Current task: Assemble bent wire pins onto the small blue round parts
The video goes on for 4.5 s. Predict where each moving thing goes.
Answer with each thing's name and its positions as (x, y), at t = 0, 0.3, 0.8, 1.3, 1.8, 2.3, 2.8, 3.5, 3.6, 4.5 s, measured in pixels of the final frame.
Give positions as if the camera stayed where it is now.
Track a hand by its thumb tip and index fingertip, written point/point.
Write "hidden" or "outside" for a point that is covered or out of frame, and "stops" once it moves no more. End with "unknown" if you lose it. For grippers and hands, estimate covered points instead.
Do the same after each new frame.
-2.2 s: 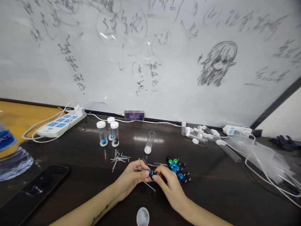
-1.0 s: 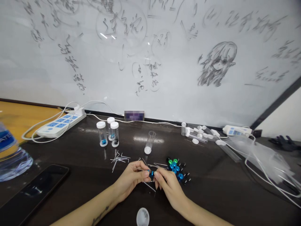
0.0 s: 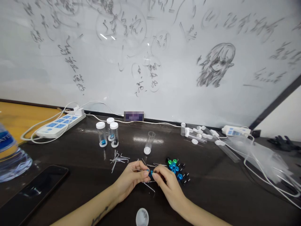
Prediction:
right hand: (153, 173)/(155, 181) (154, 172)/(156, 184) (153, 175)/(155, 184) (155, 171)/(155, 181) (157, 170)/(156, 184) (154, 175)/(155, 180) (153, 178)/(153, 178) (153, 175)/(154, 180) (152, 176)/(154, 176) (157, 170)/(154, 174)

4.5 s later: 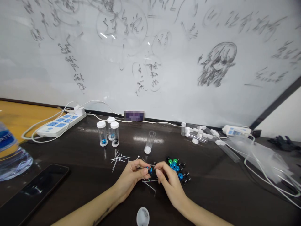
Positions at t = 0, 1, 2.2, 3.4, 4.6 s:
bent metal wire pin: (142, 167) (141, 165) (142, 166) (142, 169) (145, 162)
right hand: (157, 169)/(155, 174) (163, 168)/(153, 165) (161, 168)/(154, 168) (155, 171)/(152, 173) (155, 172)/(155, 179)

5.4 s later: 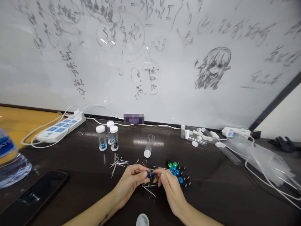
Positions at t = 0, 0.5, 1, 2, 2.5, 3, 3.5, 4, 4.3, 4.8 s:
right hand: (161, 174)/(154, 177) (155, 177)/(155, 186) (154, 177)/(155, 184) (153, 180)/(155, 177) (160, 173)/(153, 178) (162, 173)/(153, 174) (163, 176)/(152, 174) (163, 176)/(151, 172) (163, 178)/(151, 174) (164, 178)/(153, 182)

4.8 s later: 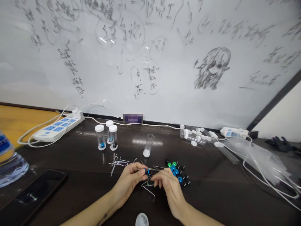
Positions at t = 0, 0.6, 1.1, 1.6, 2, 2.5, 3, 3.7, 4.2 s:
small blue round part with black stem: (148, 172) (151, 178) stops
right hand: (164, 178)/(152, 181) (156, 175)/(154, 187) (152, 179)/(155, 185) (154, 175)/(153, 179) (152, 177)/(153, 181) (152, 177)/(153, 181) (152, 178)/(152, 179) (153, 177)/(153, 182) (154, 175)/(154, 185)

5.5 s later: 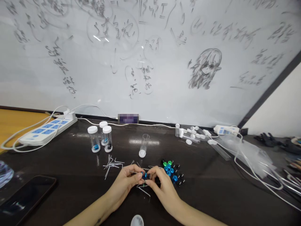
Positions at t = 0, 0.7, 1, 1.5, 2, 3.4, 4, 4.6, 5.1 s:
right hand: (147, 179)/(148, 179) (149, 177)/(149, 180) (149, 179)/(149, 176) (149, 179)/(149, 174) (149, 179)/(148, 173) (152, 174)/(150, 183) (149, 177)/(150, 184) (147, 181)/(150, 182) (149, 181)/(149, 177)

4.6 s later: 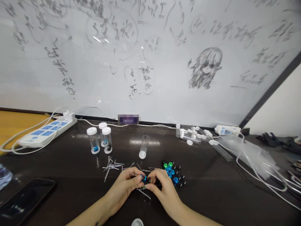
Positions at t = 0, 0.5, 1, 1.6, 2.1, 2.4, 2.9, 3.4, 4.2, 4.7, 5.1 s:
right hand: (147, 184)/(150, 184) (149, 183)/(149, 179) (149, 181)/(149, 184) (148, 183)/(149, 183) (148, 183)/(149, 184) (148, 182)/(149, 185) (149, 180)/(148, 180) (148, 181)/(147, 184) (152, 176)/(151, 192) (155, 174)/(150, 184) (155, 174)/(150, 185)

